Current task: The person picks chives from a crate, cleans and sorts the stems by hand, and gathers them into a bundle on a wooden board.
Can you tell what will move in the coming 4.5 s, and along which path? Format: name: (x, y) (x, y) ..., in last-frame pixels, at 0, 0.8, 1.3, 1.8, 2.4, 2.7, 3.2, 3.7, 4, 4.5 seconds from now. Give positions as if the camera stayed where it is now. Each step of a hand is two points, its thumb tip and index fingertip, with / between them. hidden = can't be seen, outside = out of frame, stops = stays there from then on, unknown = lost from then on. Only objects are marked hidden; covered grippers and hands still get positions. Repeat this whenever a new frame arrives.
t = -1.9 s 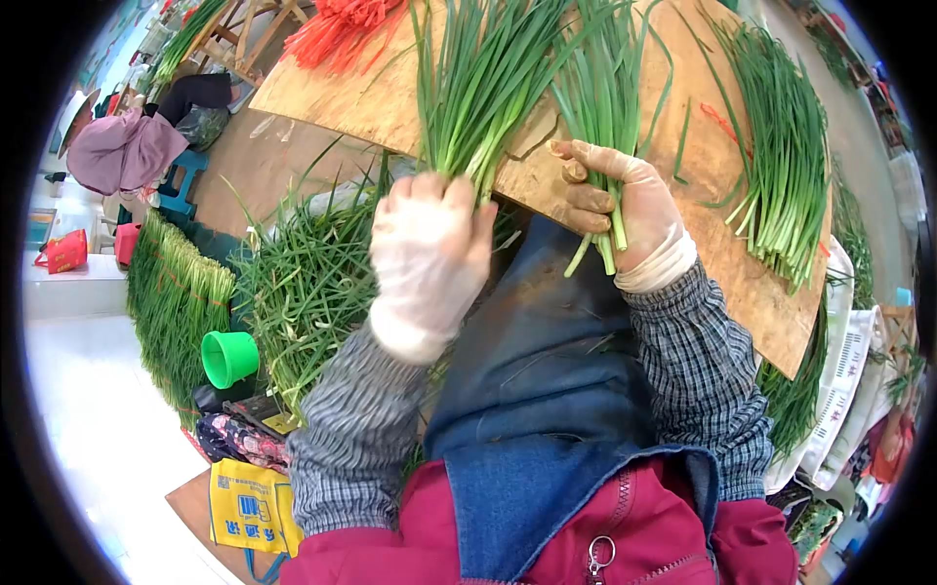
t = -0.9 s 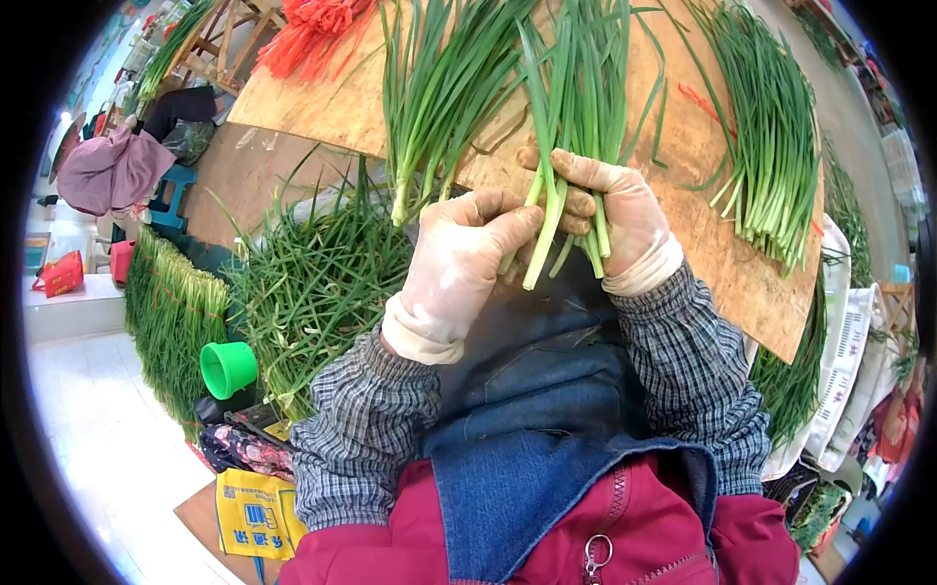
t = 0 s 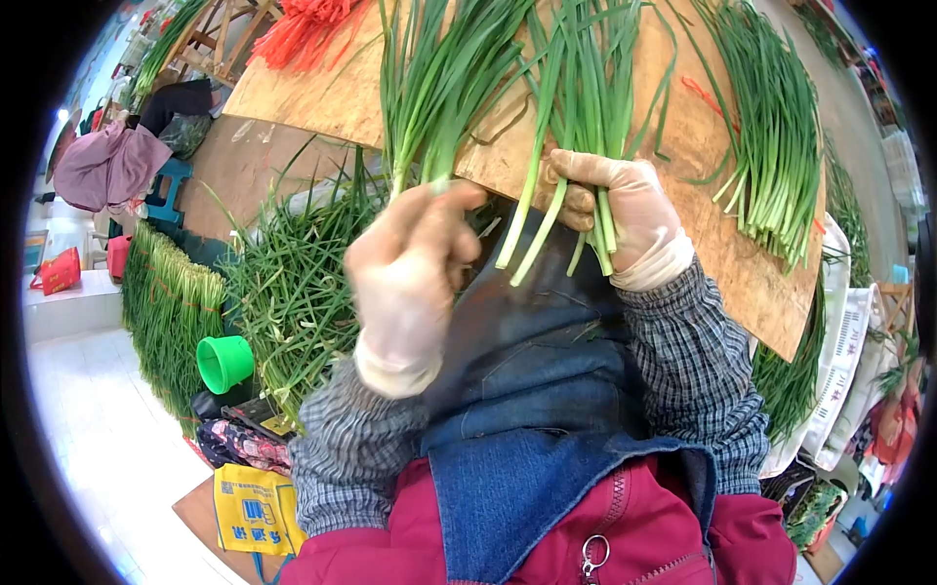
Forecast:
bunch of cleaned green chives: (589, 105) (578, 89) (576, 96) (567, 105) (582, 98) (574, 90) (554, 92) (559, 100) (570, 91) (566, 95)
left hand: (438, 195)/(462, 197) (460, 180)/(437, 175) (524, 222)/(513, 222) (501, 196)/(513, 207) (239, 304)/(260, 299) (316, 294)/(311, 283) (452, 215)/(435, 213) (469, 205)/(480, 218) (410, 213)/(422, 219) (513, 220)/(501, 208)
right hand: (560, 154)/(555, 159) (563, 124)/(540, 135) (531, 149)/(534, 159) (528, 155)/(528, 164) (553, 145)/(542, 152) (551, 132)/(546, 136) (518, 146)/(510, 146) (502, 153)/(506, 159) (515, 143)/(523, 147) (513, 137)/(515, 137)

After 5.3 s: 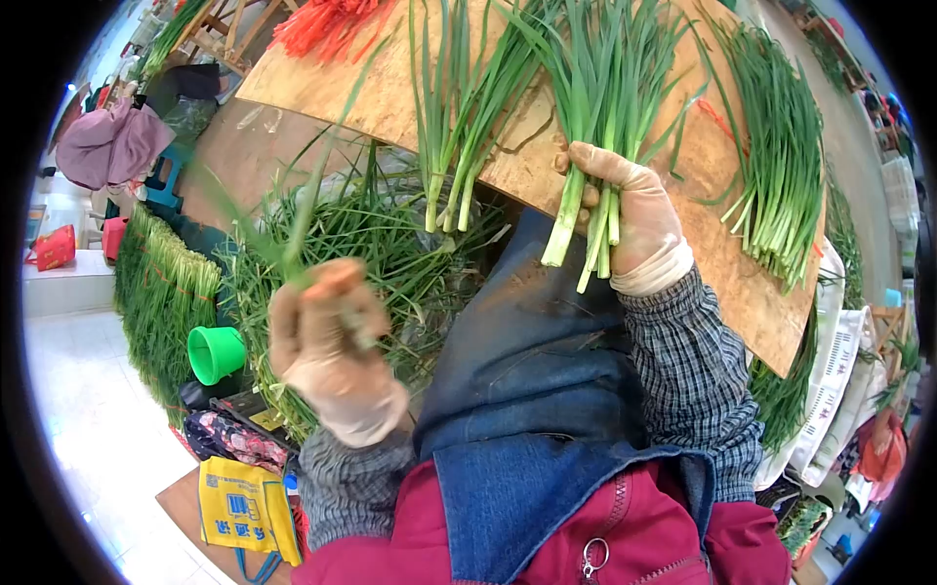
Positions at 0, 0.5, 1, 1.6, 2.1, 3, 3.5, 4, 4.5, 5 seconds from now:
bunch of cleaned green chives: (609, 114) (605, 104) (619, 116) (618, 123) (632, 115) (708, 93) (625, 132) (617, 134) (611, 132) (605, 132)
single leafy chive stalk: hidden hidden (523, 138) (529, 145) (528, 149) (527, 126) (552, 146) (539, 152) (554, 153) (542, 153)
left hand: (320, 286)/(337, 272) (454, 221)/(436, 212) (477, 181)/(480, 189) (529, 205)/(517, 203) (478, 224)/(471, 225) (517, 188)/(513, 192) (524, 197)/(527, 197) (541, 206)/(547, 212) (541, 199)/(547, 202) (557, 201)/(551, 202)
right hand: (582, 145)/(569, 151) (596, 140)/(576, 142) (599, 145)/(579, 141) (585, 153)/(576, 160) (596, 156)/(585, 158) (705, 130)/(667, 112) (578, 184)/(573, 192) (570, 184)/(573, 192) (574, 179)/(572, 193) (560, 180)/(561, 190)

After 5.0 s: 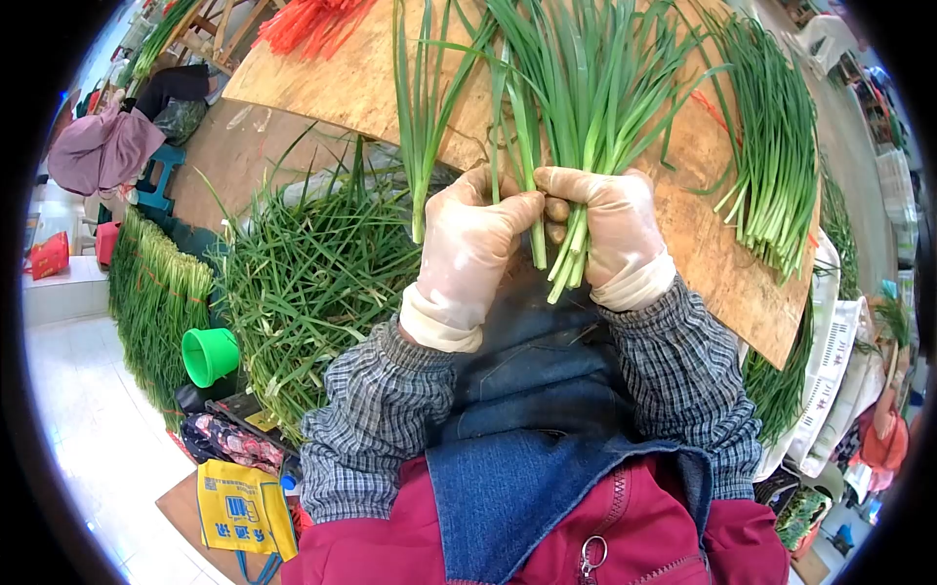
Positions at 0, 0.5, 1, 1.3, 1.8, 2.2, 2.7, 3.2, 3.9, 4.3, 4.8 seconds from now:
bunch of cleaned green chives: (591, 120) (595, 117) (607, 113) (629, 105) (611, 102) (590, 111) (601, 115) (610, 121) stops
single leafy chive stalk: (420, 129) (420, 129) (420, 129) (420, 129) (452, 124) (545, 131) (559, 135) (566, 137) hidden hidden hidden
single leafy chive stalk: (526, 143) (548, 141) (565, 138) (589, 119) hidden hidden hidden hidden hidden hidden hidden
left hand: (541, 191)/(536, 192) (534, 191)/(533, 189) (541, 194)/(541, 193) (276, 316)/(289, 315) (440, 188)/(451, 197) (533, 199)/(540, 202) (412, 264)/(443, 270) (580, 253)/(571, 234) (589, 218)/(574, 226) (574, 202)/(574, 220) (583, 219)/(572, 222)
right hand: (545, 171)/(547, 180) (561, 168)/(557, 173) (585, 162)/(579, 169) (604, 149)/(594, 151) (588, 156)/(574, 151) (556, 171)/(552, 171) (571, 165)/(564, 162) (587, 174)/(582, 172) (584, 176)/(576, 175) (585, 176)/(571, 184) (587, 170)/(576, 160)

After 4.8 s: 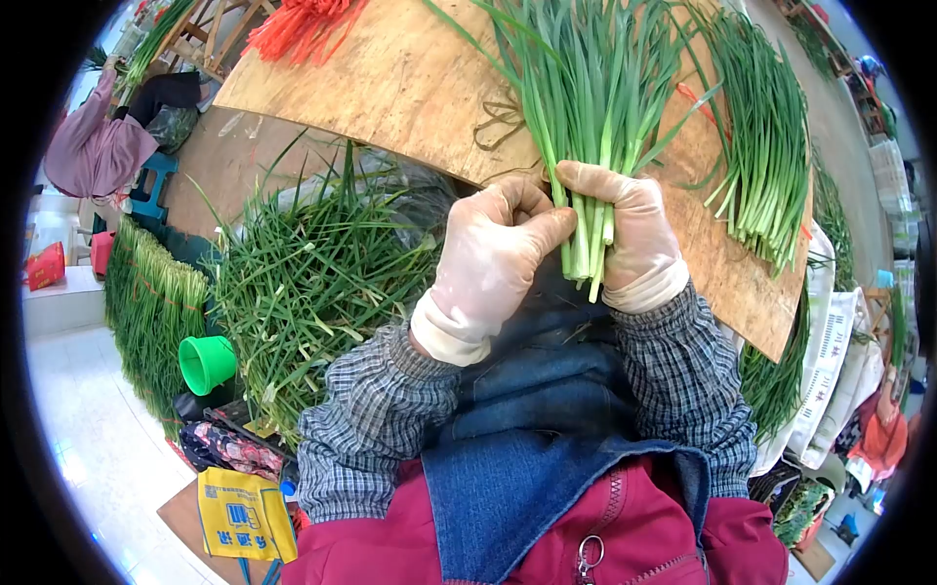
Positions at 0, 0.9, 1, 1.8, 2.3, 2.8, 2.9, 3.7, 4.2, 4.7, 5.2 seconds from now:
bunch of cleaned green chives: (594, 120) (768, 70) (764, 67) (618, 111) (759, 75) (408, 273) (372, 280) (478, 198) (504, 213) (745, 34) (705, 6)
left hand: (568, 217)/(558, 220) (665, 184)/(677, 160) (642, 166)/(642, 145) (543, 157)/(549, 155) (308, 295)/(303, 269) (421, 397)/(439, 308) (331, 425)/(361, 272) (481, 228)/(493, 223) (502, 251)/(512, 234) (749, 52)/(730, 9) (685, 45)/(679, 14)
right hand: (572, 168)/(561, 158) (798, 136)/(763, 122) (796, 132)/(759, 121) (680, 166)/(628, 168) (783, 155)/(757, 164) (494, 399)/(481, 379) (471, 434)/(454, 409) (426, 364)/(412, 340) (578, 215)/(538, 211) outside (709, 7)/outside

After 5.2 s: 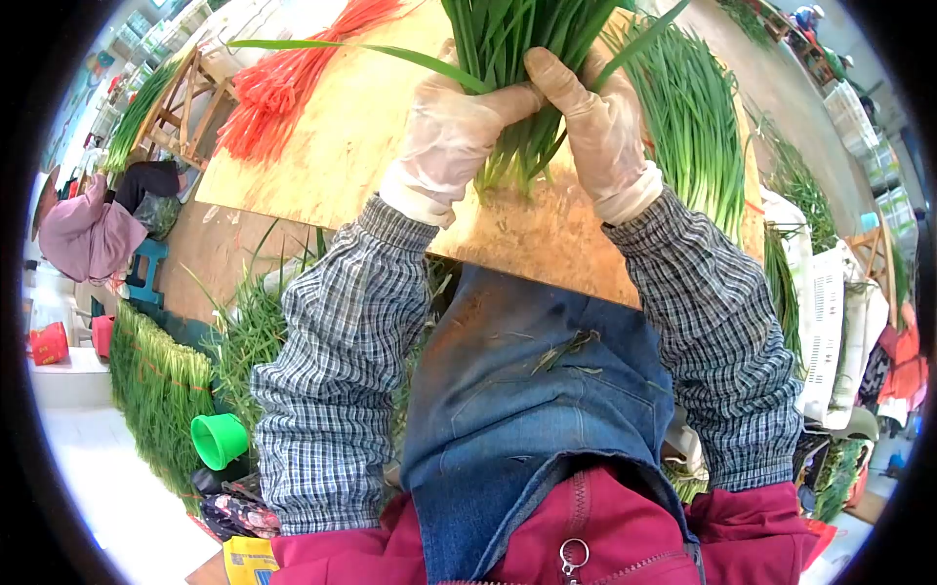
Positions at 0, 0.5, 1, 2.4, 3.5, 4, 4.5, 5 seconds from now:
bunch of cleaned green chives: (524, 58) (544, 59) (717, 122) (686, 150) (683, 140) stops
left hand: (539, 91)/(534, 62) (566, 89)/(560, 67) (765, 64)/(746, 79) (620, 178)/(605, 173) (691, 369)/(696, 369) (718, 376)/(728, 367) (719, 389)/(727, 372) (722, 381)/(728, 370)
right hand: (536, 53)/(529, 38) (562, 45)/(544, 36) (739, 37)/(722, 41) (680, 123)/(686, 86) (839, 384)/(835, 379) (766, 393)/(767, 392) (795, 276)/(803, 275) (776, 243)/(782, 252)

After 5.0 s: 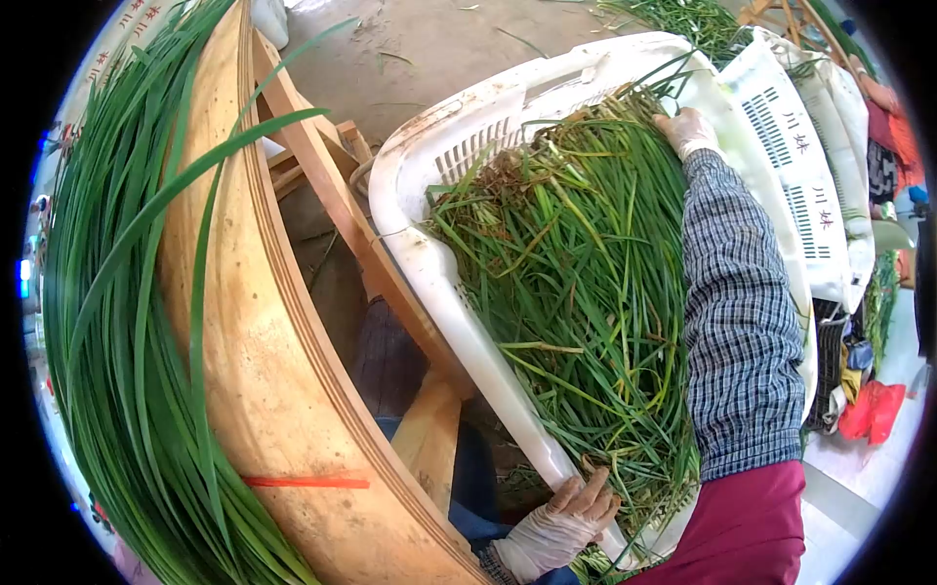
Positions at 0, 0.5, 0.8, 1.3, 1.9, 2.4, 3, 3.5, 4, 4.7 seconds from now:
bunch of untrimmed chives with dirty roots: (651, 219) (643, 215) (650, 216) (655, 237) (642, 257) (632, 261) (736, 459) hidden hidden outside
left hand: (599, 532)/(615, 499) (599, 529)/(616, 498) (603, 533)/(616, 498) (601, 533)/(613, 499) (600, 532)/(609, 496) (597, 509)/(596, 488) (590, 511)/(592, 488) unknown
right hand: (656, 117)/(677, 120) (644, 124)/(669, 128) (639, 126)/(666, 133) (620, 157)/(645, 158) (585, 186)/(623, 145) (577, 168)/(590, 155) (782, 319)/(783, 258) unknown

